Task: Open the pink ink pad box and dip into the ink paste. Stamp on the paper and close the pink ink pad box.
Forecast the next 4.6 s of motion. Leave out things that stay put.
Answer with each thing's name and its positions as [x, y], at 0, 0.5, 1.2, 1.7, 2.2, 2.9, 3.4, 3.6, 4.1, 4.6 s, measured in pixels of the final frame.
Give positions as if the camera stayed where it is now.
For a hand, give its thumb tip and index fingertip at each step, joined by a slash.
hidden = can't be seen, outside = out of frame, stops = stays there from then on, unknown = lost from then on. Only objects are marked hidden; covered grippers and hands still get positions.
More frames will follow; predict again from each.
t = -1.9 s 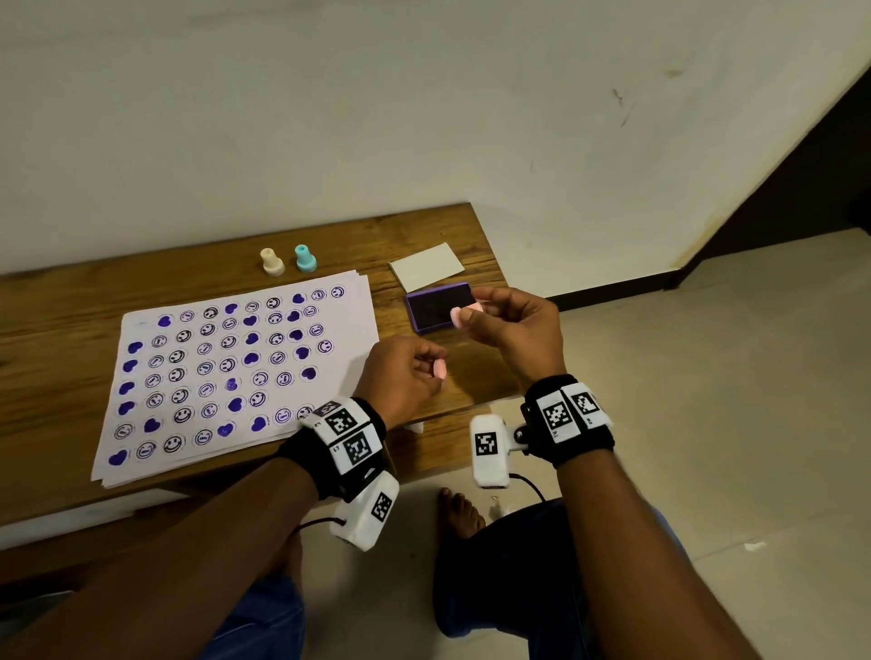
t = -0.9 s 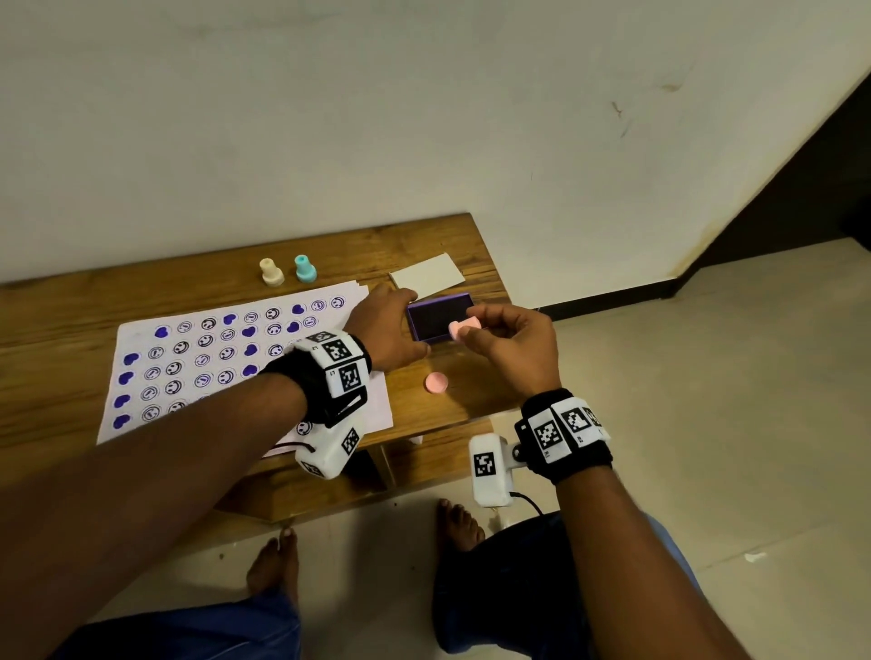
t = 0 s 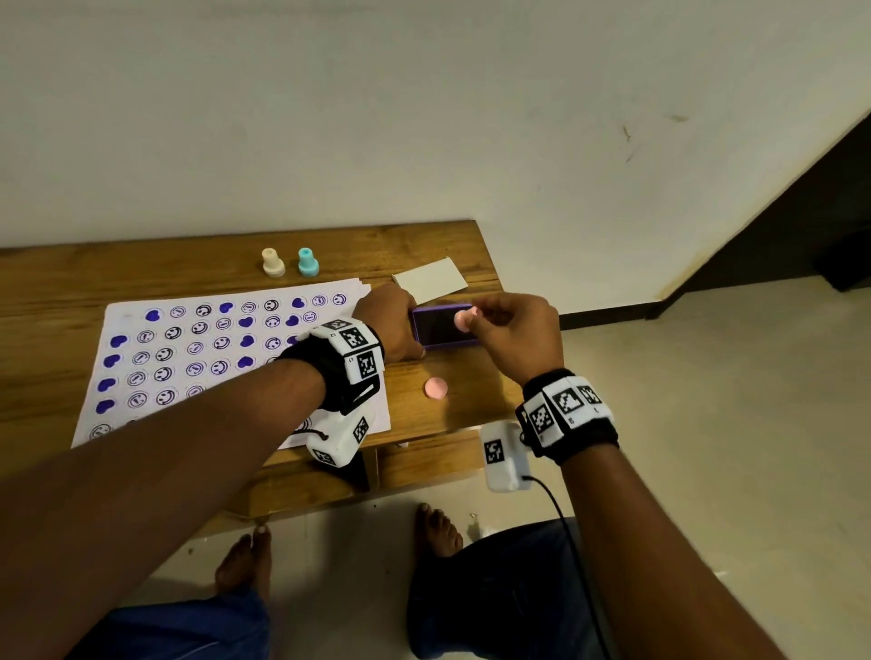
pink stamp: [467, 318] [447, 320] [448, 318] [461, 314] [332, 367] [323, 373] [321, 376] [326, 372] [337, 360] [404, 356]
left hand: [429, 351]/[415, 315] [429, 354]/[415, 318] [424, 353]/[415, 316] [360, 332]/[355, 296] [222, 427]/[205, 358] [228, 442]/[214, 375] [226, 443]/[213, 376] [228, 440]/[215, 375] [230, 442]/[212, 372] [229, 430]/[207, 362]
right hand: [461, 311]/[471, 300] [442, 318]/[449, 308] [440, 319]/[452, 308] [454, 308]/[472, 298] [322, 363]/[343, 346] [314, 368]/[328, 355] [313, 375]/[329, 367] [309, 378]/[330, 367] [325, 357]/[349, 356] [400, 349]/[408, 349]

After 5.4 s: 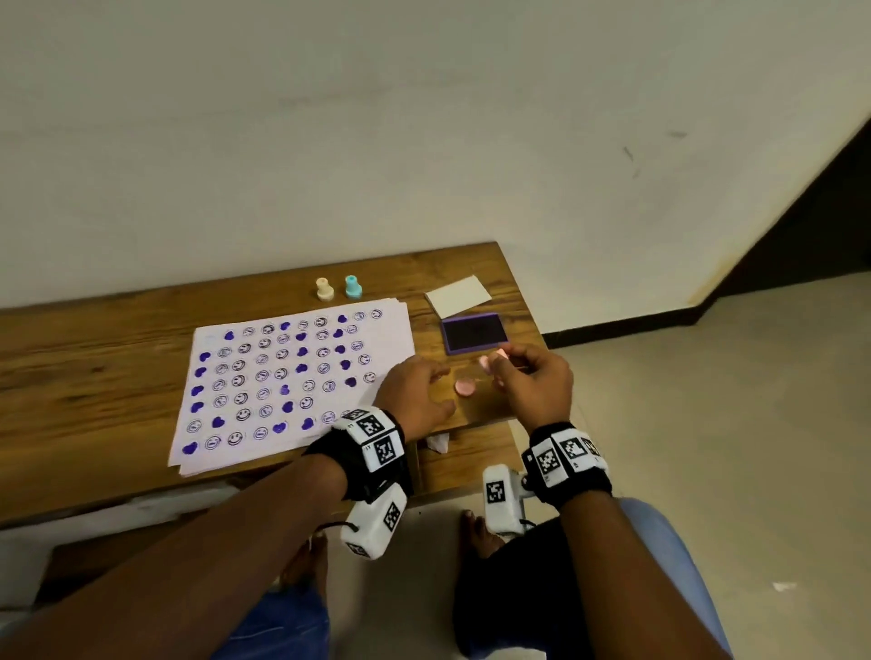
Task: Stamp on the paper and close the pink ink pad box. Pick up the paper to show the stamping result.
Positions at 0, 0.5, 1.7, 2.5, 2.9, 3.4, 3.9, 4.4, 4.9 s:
pink stamp: [491, 359] [490, 355] [480, 358] [417, 357] [384, 357] [283, 290] stops
round pink stamp cap: [464, 386] [466, 388] [470, 362] hidden hidden hidden hidden hidden hidden
left hand: [456, 401]/[447, 370] [475, 393]/[468, 377] [481, 376]/[470, 350] [452, 385]/[450, 360] [391, 365]/[387, 347] [291, 291]/[286, 298] [289, 296]/[276, 285] [212, 405]/[202, 405] [187, 400]/[191, 388]
right hand: [490, 356]/[495, 349] [488, 352]/[495, 343] [478, 359]/[485, 347] [448, 370]/[448, 363] [418, 363]/[418, 364] [370, 343]/[375, 327] [370, 351]/[378, 340] [380, 379]/[410, 366] [386, 366]/[401, 370]

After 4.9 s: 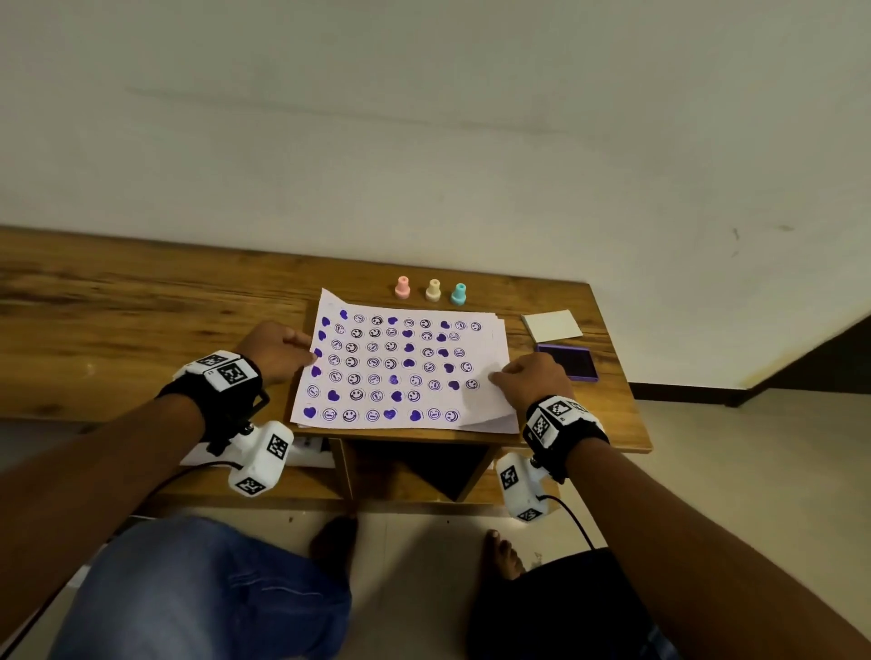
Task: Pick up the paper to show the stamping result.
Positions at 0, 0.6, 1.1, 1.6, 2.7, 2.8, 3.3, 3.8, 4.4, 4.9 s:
paper sheet stamped with purple hearts and smileys: [404, 366] [410, 323] [440, 257] [479, 138] [498, 148] [496, 149] [492, 152] [489, 152] [461, 254] [420, 353]
left hand: [312, 358]/[316, 349] [298, 318]/[299, 311] [283, 241]/[286, 233] [265, 125]/[255, 117] [292, 130]/[285, 126] [289, 130]/[284, 127] [286, 131]/[276, 126] [287, 135]/[281, 130] [304, 235]/[297, 231] [307, 343]/[304, 341]
right hand: [490, 373]/[499, 380] [524, 361]/[529, 332] [572, 290]/[581, 304] [656, 170]/[676, 192] [673, 180]/[689, 196] [675, 178]/[687, 198] [668, 181]/[682, 200] [667, 185]/[667, 201] [594, 278]/[612, 296] [518, 360]/[540, 373]

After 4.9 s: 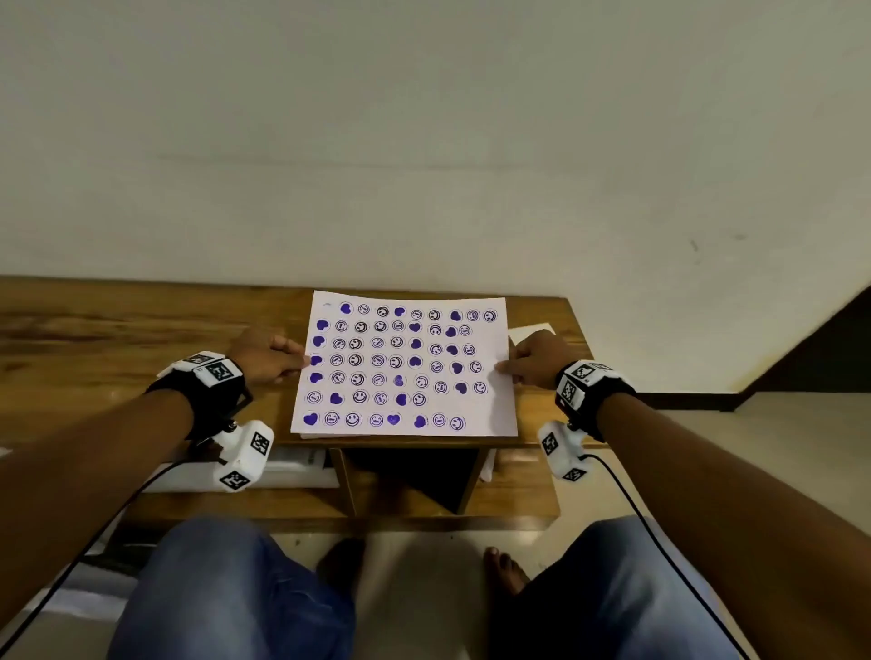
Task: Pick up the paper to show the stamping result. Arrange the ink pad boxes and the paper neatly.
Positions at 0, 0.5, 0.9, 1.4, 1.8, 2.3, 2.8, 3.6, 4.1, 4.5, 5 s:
paper sheet stamped with purple hearts and smileys: [407, 365] [403, 382] [402, 381] [403, 372] stops
white rectangular ink pad cover: [531, 332] [531, 332] [531, 332] [531, 332] [526, 337] [520, 337] [528, 322] [548, 364] [540, 371] stops
left hand: [306, 362]/[304, 360] [319, 380]/[316, 371] [317, 378]/[314, 369] [351, 372]/[351, 363] [506, 389]/[497, 362] [513, 408]/[502, 379] [516, 397]/[505, 370] [546, 390]/[539, 354] [545, 385]/[527, 357] stops
right hand: [497, 367]/[517, 377] [480, 380]/[497, 384] [480, 380]/[498, 384] [517, 353]/[531, 363] [523, 336]/[548, 320] [507, 340]/[534, 325] [516, 324]/[539, 310] [536, 365]/[562, 355] [548, 357]/[564, 351] [556, 359]/[566, 353] [567, 356]/[563, 353]

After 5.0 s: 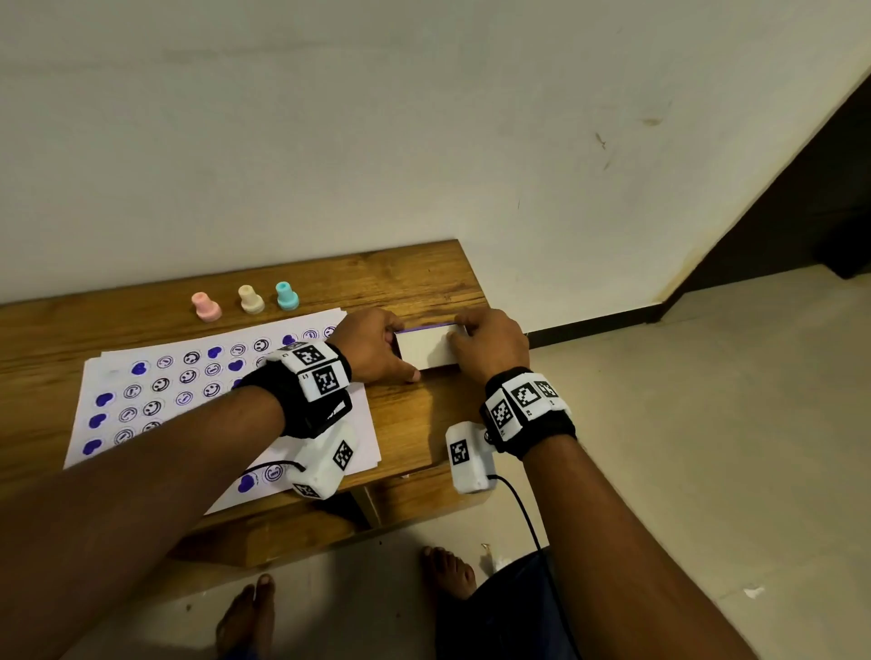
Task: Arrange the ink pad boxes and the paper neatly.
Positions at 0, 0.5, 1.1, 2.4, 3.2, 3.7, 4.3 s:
white rectangular ink pad cover: [427, 348] [420, 350] [419, 361] [419, 361] [424, 360] [419, 362] [407, 354]
left hand: [422, 377]/[404, 330] [410, 384]/[392, 333] [399, 399]/[397, 356] [411, 392]/[393, 356] [412, 392]/[393, 350] [405, 379]/[382, 332] [354, 429]/[342, 373]
right hand: [455, 327]/[453, 320] [451, 337]/[444, 330] [440, 357]/[446, 331] [433, 377]/[432, 333] [435, 378]/[434, 334] [436, 374]/[438, 337] [402, 383]/[414, 362]

